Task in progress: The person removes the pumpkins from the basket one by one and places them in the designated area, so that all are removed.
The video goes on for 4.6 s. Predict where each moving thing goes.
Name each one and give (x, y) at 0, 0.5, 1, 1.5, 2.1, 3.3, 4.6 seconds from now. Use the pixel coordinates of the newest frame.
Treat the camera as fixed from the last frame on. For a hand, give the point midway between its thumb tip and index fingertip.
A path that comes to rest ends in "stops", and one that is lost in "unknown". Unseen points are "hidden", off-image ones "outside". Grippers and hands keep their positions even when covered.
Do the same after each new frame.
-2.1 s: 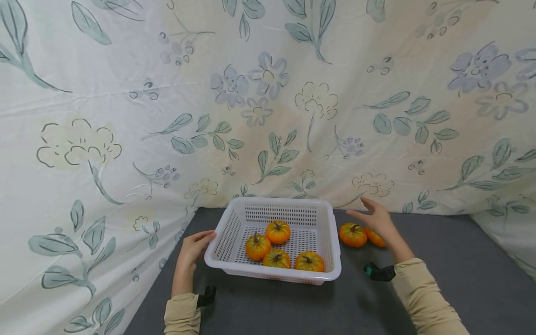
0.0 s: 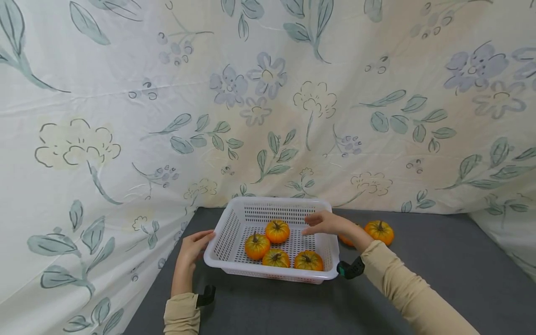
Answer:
small orange pumpkin: (309, 262) (309, 262) (309, 262) (308, 262) (306, 262) (303, 253) (308, 231)
right hand: (304, 227) (303, 237) (304, 251) (304, 253) (303, 259) (302, 248) (309, 226)

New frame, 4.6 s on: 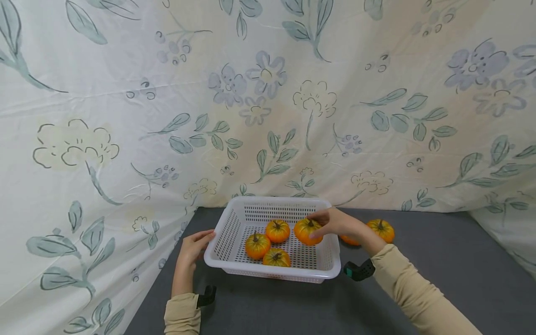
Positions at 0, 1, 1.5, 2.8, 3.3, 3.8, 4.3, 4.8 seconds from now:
small orange pumpkin: (308, 232) (329, 215) hidden (389, 212) (400, 220) (407, 229) (408, 234) (408, 235)
right hand: (309, 226) (334, 212) unknown

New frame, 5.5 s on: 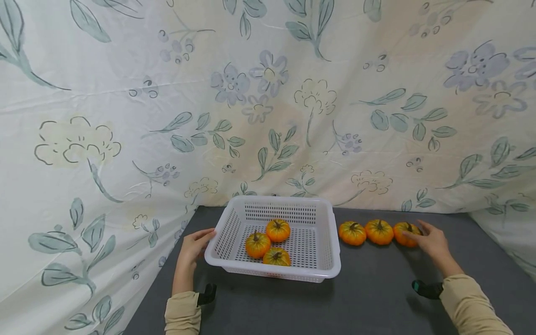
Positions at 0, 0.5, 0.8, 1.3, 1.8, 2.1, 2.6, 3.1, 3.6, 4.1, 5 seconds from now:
right hand: (418, 225) (412, 215) (400, 206) (382, 201) (358, 201) (344, 201) (325, 206) (309, 210) (299, 219) (292, 229) (283, 244)

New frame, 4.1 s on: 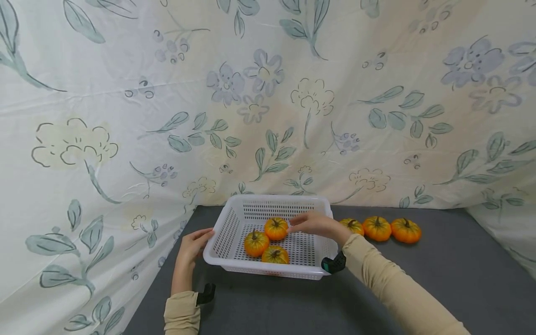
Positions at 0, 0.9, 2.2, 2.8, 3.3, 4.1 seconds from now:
small orange pumpkin: (275, 257) (275, 257) (275, 257) (276, 258) (276, 256) (278, 246)
right hand: (290, 228) (281, 243) (276, 253) (277, 256) (277, 253) (279, 242)

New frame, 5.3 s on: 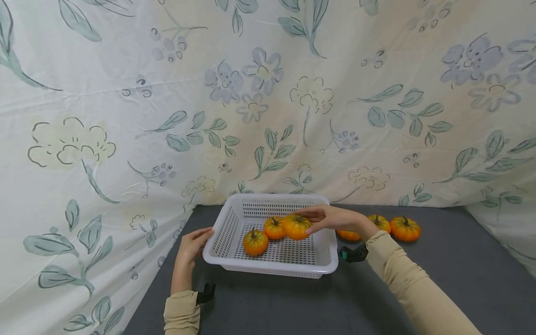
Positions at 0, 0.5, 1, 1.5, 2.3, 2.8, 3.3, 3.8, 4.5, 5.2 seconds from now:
small orange pumpkin: (296, 226) (311, 223) (326, 225) (341, 227) (355, 247) (359, 254) (360, 255) (362, 253) (358, 254) (355, 252)
right hand: (301, 223) (317, 221) (334, 222) (349, 224) (363, 243) (366, 249) (367, 251) (371, 249) stops

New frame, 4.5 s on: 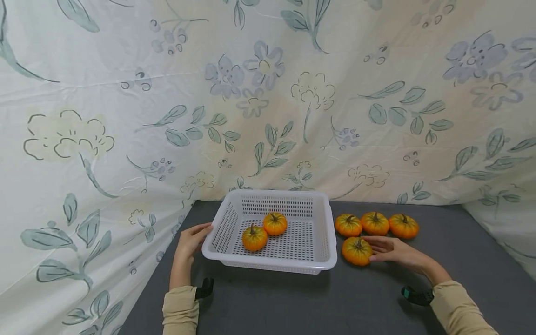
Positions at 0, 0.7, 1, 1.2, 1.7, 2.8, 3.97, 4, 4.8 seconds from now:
right hand: (371, 247) (370, 244) (370, 244) (370, 244) (372, 242) (369, 223) (341, 203) (340, 203) (317, 195)

